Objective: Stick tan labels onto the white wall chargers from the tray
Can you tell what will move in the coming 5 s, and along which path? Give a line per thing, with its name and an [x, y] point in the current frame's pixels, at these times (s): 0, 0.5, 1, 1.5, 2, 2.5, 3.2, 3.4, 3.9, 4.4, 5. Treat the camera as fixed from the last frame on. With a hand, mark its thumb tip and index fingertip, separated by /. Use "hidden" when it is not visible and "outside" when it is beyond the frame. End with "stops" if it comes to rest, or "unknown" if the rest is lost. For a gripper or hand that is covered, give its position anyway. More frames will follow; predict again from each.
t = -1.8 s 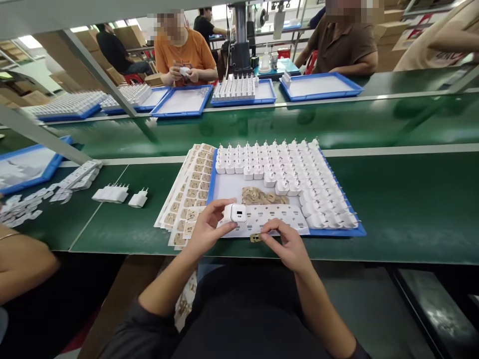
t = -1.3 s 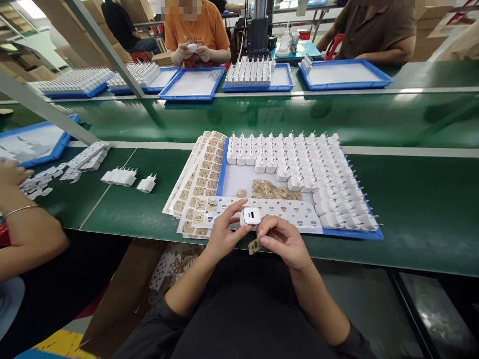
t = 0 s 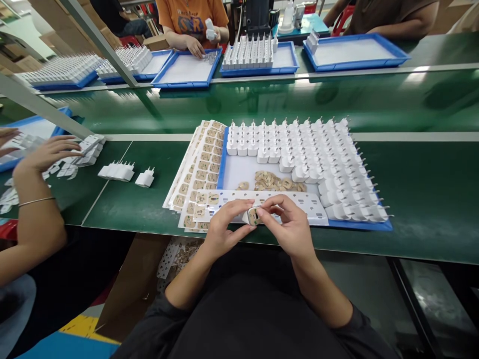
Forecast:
white wall charger: [251, 216] [247, 214] [250, 217] [251, 218] [249, 215] [188, 186] [128, 172] stops
tan label: hidden hidden hidden hidden hidden hidden hidden [184, 206] [184, 206] [199, 207] [238, 223]
left hand: [254, 225]/[253, 205] [249, 225]/[242, 208] [254, 224]/[250, 217] [256, 225]/[251, 219] [252, 224]/[246, 209] [188, 195]/[182, 181] [142, 177]/[136, 174] [156, 177]/[154, 174] [208, 200]/[209, 194] [216, 199]/[215, 190] [307, 198]/[330, 201]
right hand: [258, 210]/[262, 210] [253, 217]/[247, 204] [256, 212]/[254, 211] [256, 212]/[254, 212] [258, 216]/[255, 216] [277, 185]/[274, 178] [239, 199]/[236, 194] [238, 197]/[233, 193] [236, 198]/[228, 194] [226, 207]/[222, 209] [264, 245]/[265, 249]

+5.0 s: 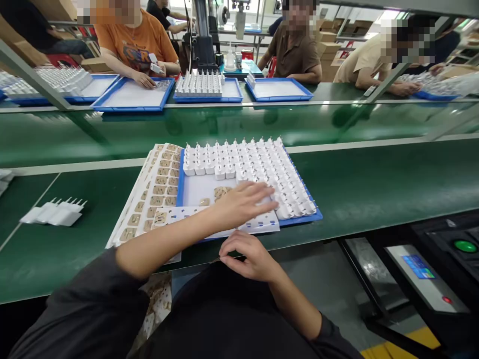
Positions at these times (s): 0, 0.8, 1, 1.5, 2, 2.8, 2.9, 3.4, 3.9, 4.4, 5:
white wall charger: hidden [234, 214] [219, 223] [211, 223] [209, 230] [209, 230] [209, 230] [207, 230] [192, 225] [204, 227] [205, 237]
tan label: [178, 239] [240, 249] [215, 248] [194, 249] [197, 230] [191, 228] [191, 228] [188, 229] [201, 219] [197, 222] [192, 223]
left hand: [255, 204]/[272, 204] [238, 226]/[232, 206] [221, 236]/[215, 219] [209, 237]/[210, 211] [214, 232]/[210, 219] [216, 231]/[210, 220] [215, 231]/[210, 220] [212, 231]/[208, 221] [204, 228]/[201, 217] [219, 224]/[218, 224] [217, 230]/[214, 232]
right hand: [222, 257]/[223, 260] [243, 239]/[244, 240] [231, 238]/[233, 238] [217, 238]/[221, 237] [221, 223]/[224, 222] [216, 221]/[219, 221] [215, 221]/[219, 222] [211, 222]/[215, 221] [233, 216]/[238, 214] [226, 216]/[232, 211] [220, 217]/[224, 213]

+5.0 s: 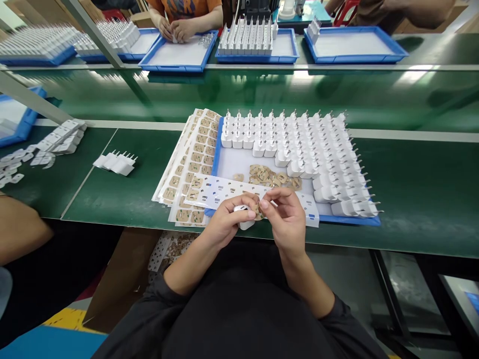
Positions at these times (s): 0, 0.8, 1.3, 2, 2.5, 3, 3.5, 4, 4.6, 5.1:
white wall charger: [245, 216] [234, 206] [216, 205] [209, 207] [209, 207] [209, 208] [210, 207] [211, 208] [206, 209] [166, 216]
tan label: [255, 205] [256, 198] [234, 192] [225, 197] [225, 198] [225, 199] [226, 198] [228, 197] [220, 203] [175, 206]
left hand: [259, 212]/[254, 213] [253, 202]/[252, 205] [227, 192]/[224, 195] [217, 195]/[215, 199] [217, 196]/[215, 199] [216, 197]/[215, 200] [218, 196]/[216, 199] [219, 197]/[217, 200] [206, 193]/[210, 202] [160, 199]/[169, 206]
right hand: [263, 199]/[267, 195] [258, 203]/[255, 203] [298, 179]/[297, 182] [269, 170]/[265, 176] [276, 175]/[266, 176] [266, 170]/[266, 171] [266, 174]/[264, 169] [267, 174]/[261, 169] [261, 167]/[256, 161] [232, 169]/[233, 169]

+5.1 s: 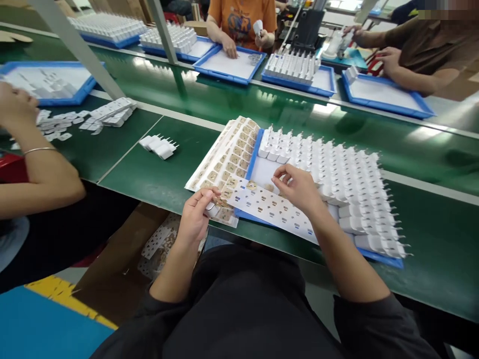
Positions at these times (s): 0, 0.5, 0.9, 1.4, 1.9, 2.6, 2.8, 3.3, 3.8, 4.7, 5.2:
white wall charger: [212, 207] [83, 266] [80, 272] [103, 261] [110, 259] [119, 254] [137, 248] [215, 229] [287, 223] stops
tan label: [222, 200] [89, 249] [85, 257] [109, 245] [113, 243] [127, 239] [149, 234] [255, 228] [291, 242] [296, 226] [293, 224]
left hand: [213, 191]/[214, 199] [61, 252]/[78, 256] [59, 259]/[73, 263] [91, 245]/[101, 248] [100, 242]/[109, 244] [113, 236]/[123, 238] [133, 231]/[143, 236] [213, 215]/[221, 203] [277, 217]/[285, 213] [287, 234]/[294, 213] [288, 233]/[294, 212]
right hand: [274, 180]/[275, 180] [164, 241]/[169, 241] [173, 239]/[174, 236] [181, 236]/[182, 233] [185, 232]/[186, 229] [178, 229]/[178, 225] [168, 252]/[167, 231] [266, 229]/[265, 229] [300, 236]/[298, 237] [304, 221]/[304, 225] [301, 219]/[301, 222]

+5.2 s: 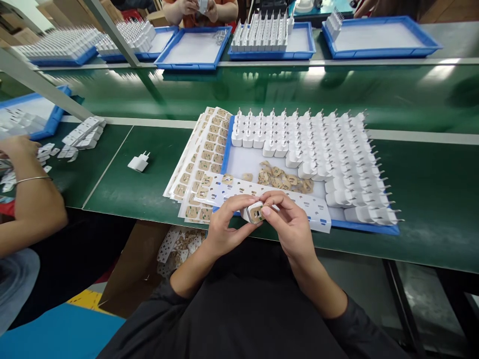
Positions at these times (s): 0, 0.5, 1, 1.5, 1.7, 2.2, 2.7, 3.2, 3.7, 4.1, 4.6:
white wall charger: [252, 212] [252, 213] [248, 211] [251, 216] [253, 217] [248, 219] [208, 201] [140, 164] [128, 162] [120, 160] [120, 160]
tan label: [256, 214] [254, 215] [248, 213] [252, 219] [252, 221] [249, 220] [284, 173] hidden hidden hidden hidden
left hand: [259, 222]/[256, 201] [256, 220]/[257, 204] [253, 220]/[243, 205] [255, 219]/[249, 213] [256, 220]/[252, 216] [255, 225]/[248, 212] [220, 206]/[207, 192] [152, 166]/[137, 161] [145, 161]/[131, 161] [209, 183]/[207, 175] [220, 172]/[215, 173]
right hand: [263, 207]/[265, 210] [256, 207]/[262, 209] [256, 215]/[254, 204] [256, 209]/[256, 208] [255, 211]/[257, 208] [256, 208]/[254, 208] [286, 174]/[280, 172] [284, 179]/[281, 176] [259, 190]/[261, 186] [264, 190]/[264, 193] [239, 193]/[237, 185]

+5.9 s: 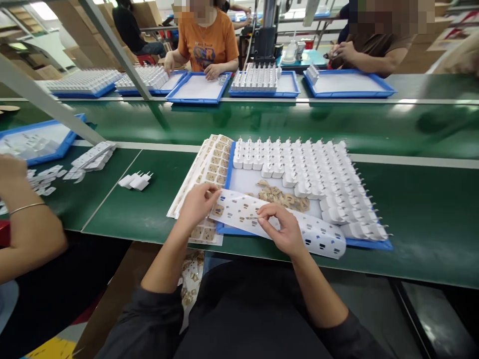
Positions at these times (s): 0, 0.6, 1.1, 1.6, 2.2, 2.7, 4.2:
white wall charger: hidden [317, 190] [289, 208] [268, 224] [263, 225] [263, 225] [257, 221]
tan label: [254, 216] [315, 243] [333, 240] [294, 234] [274, 228] [270, 228] [270, 226]
left hand: [220, 190]/[218, 192] [303, 193]/[309, 194] [288, 221]/[284, 198] [265, 237]/[261, 220] [261, 235]/[260, 217] [261, 233]/[261, 218] [258, 229]/[255, 228]
right hand: [262, 219]/[262, 221] [304, 237]/[304, 240] [298, 236]/[303, 237] [284, 228]/[285, 229] [275, 223]/[277, 223] [270, 224]/[275, 224] [266, 222]/[262, 218]

